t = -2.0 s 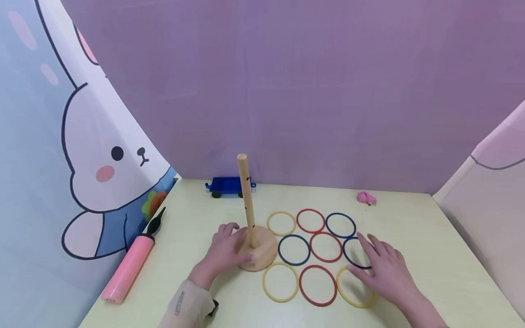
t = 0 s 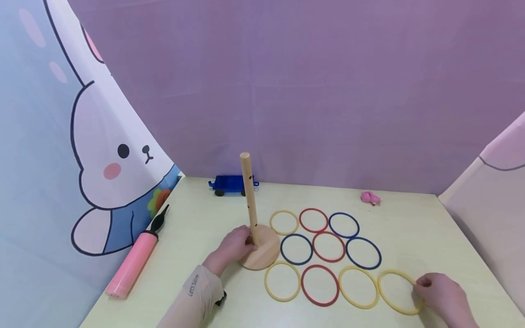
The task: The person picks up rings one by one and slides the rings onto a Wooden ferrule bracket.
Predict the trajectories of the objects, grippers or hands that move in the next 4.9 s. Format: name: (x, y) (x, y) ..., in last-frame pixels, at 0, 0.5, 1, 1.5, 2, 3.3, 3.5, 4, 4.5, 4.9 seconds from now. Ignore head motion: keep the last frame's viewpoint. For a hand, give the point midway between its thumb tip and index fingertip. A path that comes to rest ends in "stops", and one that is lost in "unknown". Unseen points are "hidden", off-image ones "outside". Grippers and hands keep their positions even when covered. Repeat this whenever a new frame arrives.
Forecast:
yellow plastic ring: (400, 292) (393, 287) (371, 276) (350, 266) (337, 255) (306, 226) (301, 223) (284, 214) (270, 204) (261, 196)
right hand: (416, 288) (411, 282) (388, 273) (367, 260) (352, 249) (323, 218) (318, 215) (301, 207) (288, 196) (282, 189)

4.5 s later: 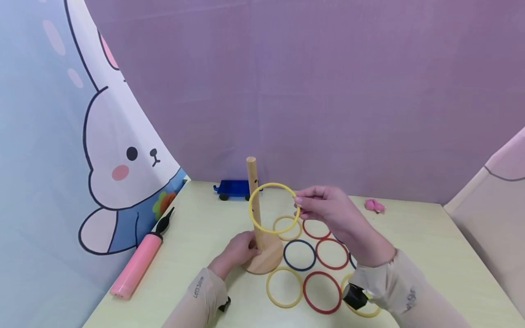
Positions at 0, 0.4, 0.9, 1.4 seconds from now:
yellow plastic ring: (274, 209) (266, 200) (262, 186) hidden
right hand: (293, 201) (286, 194) (283, 181) unknown

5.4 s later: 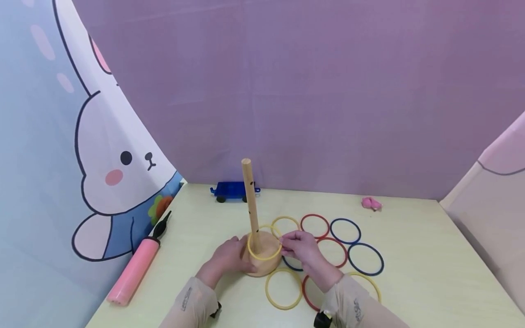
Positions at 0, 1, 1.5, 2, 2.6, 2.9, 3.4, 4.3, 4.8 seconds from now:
yellow plastic ring: (265, 242) (258, 251) stops
yellow plastic ring: (284, 288) (284, 288) (284, 288) (284, 288) (284, 288) (284, 289) (284, 290) (282, 276) (284, 262)
right hand: (279, 241) (269, 246) (278, 249) (289, 262) (293, 276) (293, 275) (292, 278) (292, 267) (295, 252)

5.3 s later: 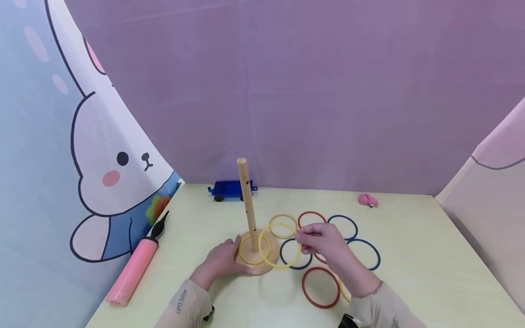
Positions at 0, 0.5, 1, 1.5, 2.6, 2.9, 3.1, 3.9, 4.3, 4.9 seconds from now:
yellow plastic ring: (280, 246) (277, 234) (275, 224) (271, 212) (253, 181) (250, 177) (250, 176) (254, 196) (258, 208) (258, 227)
right hand: (294, 237) (292, 226) (291, 216) (288, 205) (273, 178) (270, 174) (270, 173) (271, 193) (273, 206) (273, 225)

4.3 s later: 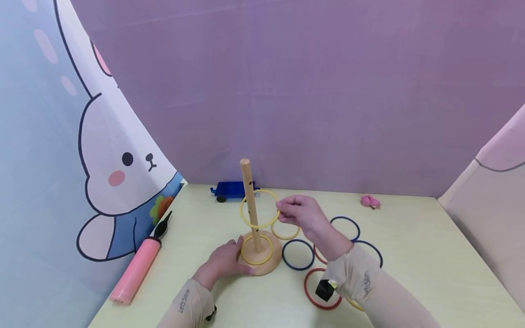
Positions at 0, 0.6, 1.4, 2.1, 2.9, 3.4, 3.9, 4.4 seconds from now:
yellow plastic ring: (260, 209) (261, 228) (258, 247) (258, 253) stops
right hand: (275, 206) (275, 225) (271, 246) (274, 245) (294, 232) stops

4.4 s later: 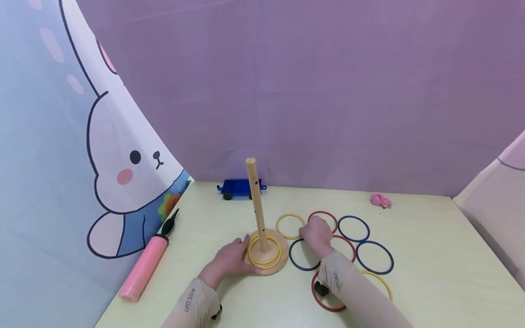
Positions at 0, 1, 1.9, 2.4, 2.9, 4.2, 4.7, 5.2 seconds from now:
yellow plastic ring: (290, 226) (292, 222) (292, 224) (294, 229) (297, 235) (270, 206) (266, 190) hidden
right hand: (303, 231) (303, 222) (306, 219) (309, 224) (312, 231) (291, 199) (289, 183) unknown

